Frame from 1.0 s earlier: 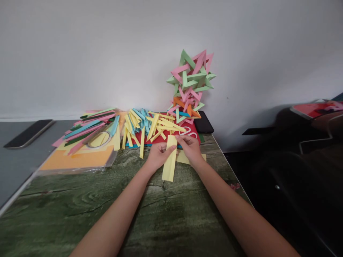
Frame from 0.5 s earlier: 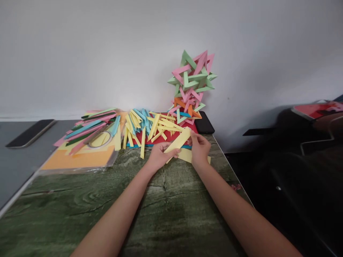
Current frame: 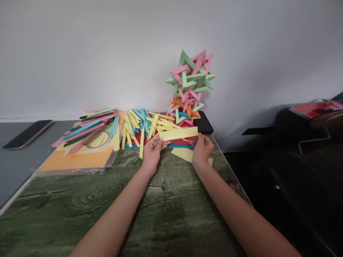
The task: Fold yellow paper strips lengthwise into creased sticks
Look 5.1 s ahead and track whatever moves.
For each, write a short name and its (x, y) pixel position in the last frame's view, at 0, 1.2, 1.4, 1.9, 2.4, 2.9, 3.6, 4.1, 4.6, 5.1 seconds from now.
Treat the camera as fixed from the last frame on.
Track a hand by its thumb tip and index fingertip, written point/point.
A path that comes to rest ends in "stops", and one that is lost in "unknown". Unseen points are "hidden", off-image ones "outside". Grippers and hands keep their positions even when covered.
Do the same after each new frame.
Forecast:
creased yellow paper strip: (178, 133) (175, 136) (173, 138) (173, 139) (174, 140) (175, 141) (179, 136) (184, 137) (181, 138) (178, 137)
left hand: (165, 139)/(164, 137) (157, 134)/(167, 136) (163, 137)/(167, 137) (163, 138)/(167, 139) (165, 139)/(169, 141) (167, 139)/(172, 141) (164, 138)/(169, 137) (168, 138)/(174, 139) (172, 142)/(174, 140) (172, 143)/(173, 142)
right hand: (201, 133)/(197, 138) (181, 142)/(177, 141) (179, 142)/(175, 139) (170, 145)/(169, 145) (171, 143)/(173, 145) (172, 141)/(174, 145) (174, 142)/(178, 150) (178, 136)/(180, 145) (175, 139)/(178, 146) (175, 139)/(176, 147)

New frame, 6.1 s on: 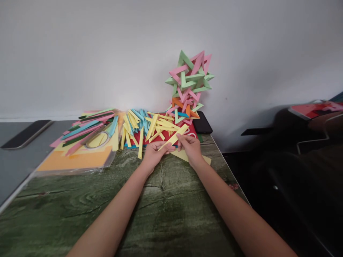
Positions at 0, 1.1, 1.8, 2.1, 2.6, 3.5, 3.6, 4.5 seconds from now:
creased yellow paper strip: (173, 139) (169, 154) (169, 155) (171, 154) (185, 140) (181, 131) (181, 131) (184, 133)
left hand: (172, 145)/(174, 144) (174, 147)/(178, 149) (175, 147)/(178, 149) (177, 150)/(179, 150) (174, 146)/(174, 146) (167, 140)/(167, 140) (167, 140)/(167, 139) (172, 146)/(169, 141)
right hand: (179, 135)/(179, 145) (177, 137)/(178, 145) (178, 137)/(178, 145) (182, 134)/(181, 144) (203, 131)/(196, 137) (175, 141)/(174, 138) (180, 137)/(181, 137) (176, 138)/(175, 146)

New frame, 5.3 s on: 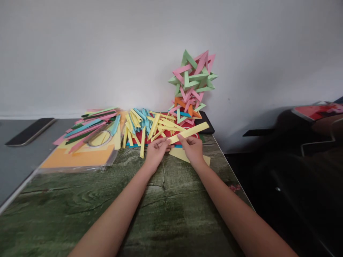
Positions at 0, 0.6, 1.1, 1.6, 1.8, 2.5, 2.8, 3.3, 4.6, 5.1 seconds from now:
creased yellow paper strip: (188, 133) (180, 133) (182, 134) (181, 133) (180, 134) (181, 134) (180, 135) (180, 134) (179, 130) (180, 133)
right hand: (180, 136)/(183, 146) (177, 145)/(172, 142) (176, 146)/(172, 142) (171, 144)/(171, 145) (171, 145)/(169, 144) (174, 141)/(176, 144) (174, 141)/(176, 144) (174, 141)/(177, 144) (178, 138)/(177, 137) (171, 143)/(172, 142)

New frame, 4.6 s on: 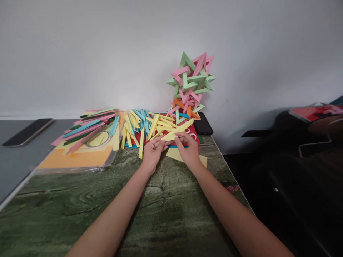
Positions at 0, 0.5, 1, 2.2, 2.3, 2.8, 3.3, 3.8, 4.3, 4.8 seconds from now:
creased yellow paper strip: (178, 131) (179, 134) (181, 134) (180, 126) (181, 126) (180, 126) (179, 128) (186, 140) (164, 170) (180, 160)
left hand: (167, 141)/(166, 135) (168, 142)/(167, 137) (166, 141)/(167, 138) (172, 143)/(174, 143) (172, 143)/(174, 144) (174, 146)/(173, 145) (175, 146)/(176, 148) (167, 145)/(167, 150) (172, 144)/(170, 150) (172, 144)/(171, 146)
right hand: (177, 139)/(176, 138) (169, 144)/(171, 143) (170, 145)/(168, 144) (174, 140)/(175, 143) (176, 139)/(176, 142) (175, 140)/(175, 145) (174, 141)/(174, 146) (191, 135)/(182, 141) (171, 146)/(168, 139) (173, 142)/(174, 139)

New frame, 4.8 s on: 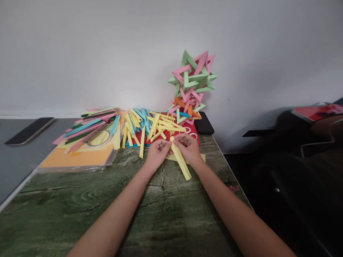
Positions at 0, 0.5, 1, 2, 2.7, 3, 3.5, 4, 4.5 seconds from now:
creased yellow paper strip: (181, 159) (181, 157) (181, 163) (182, 161) (180, 164) (181, 165) (177, 163) (175, 167) (169, 167)
right hand: (174, 142)/(175, 139) (176, 141)/(174, 137) (174, 143)/(174, 142) (174, 142)/(174, 144) (173, 144)/(173, 145) (173, 143)/(174, 145) (175, 141)/(174, 141) (174, 143)/(172, 143) (173, 145)/(169, 144)

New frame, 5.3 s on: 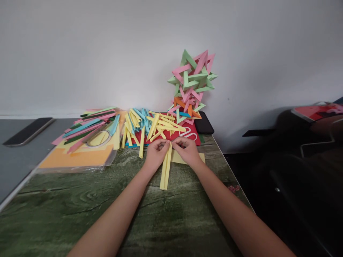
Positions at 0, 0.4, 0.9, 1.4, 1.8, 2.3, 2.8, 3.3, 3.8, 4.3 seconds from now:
creased yellow paper strip: (166, 167) (163, 167) (180, 138) (181, 136) (183, 132) (183, 131) (183, 133) (174, 126) (179, 131) (182, 136)
left hand: (171, 143)/(171, 144) (172, 144)/(172, 145) (174, 144)/(174, 145) (168, 139)/(171, 143) (168, 139)/(171, 138) (171, 144)/(167, 137) (168, 139)/(170, 142) (167, 140)/(168, 142) (168, 141)/(169, 141) (167, 141)/(169, 140)
right hand: (173, 143)/(173, 146) (173, 144)/(174, 147) (200, 133)/(197, 134) (178, 141)/(177, 139) (178, 139)/(177, 144) (178, 138)/(177, 144) (177, 140)/(178, 146) (171, 146)/(169, 136) (172, 146)/(171, 144) (172, 145)/(169, 144)

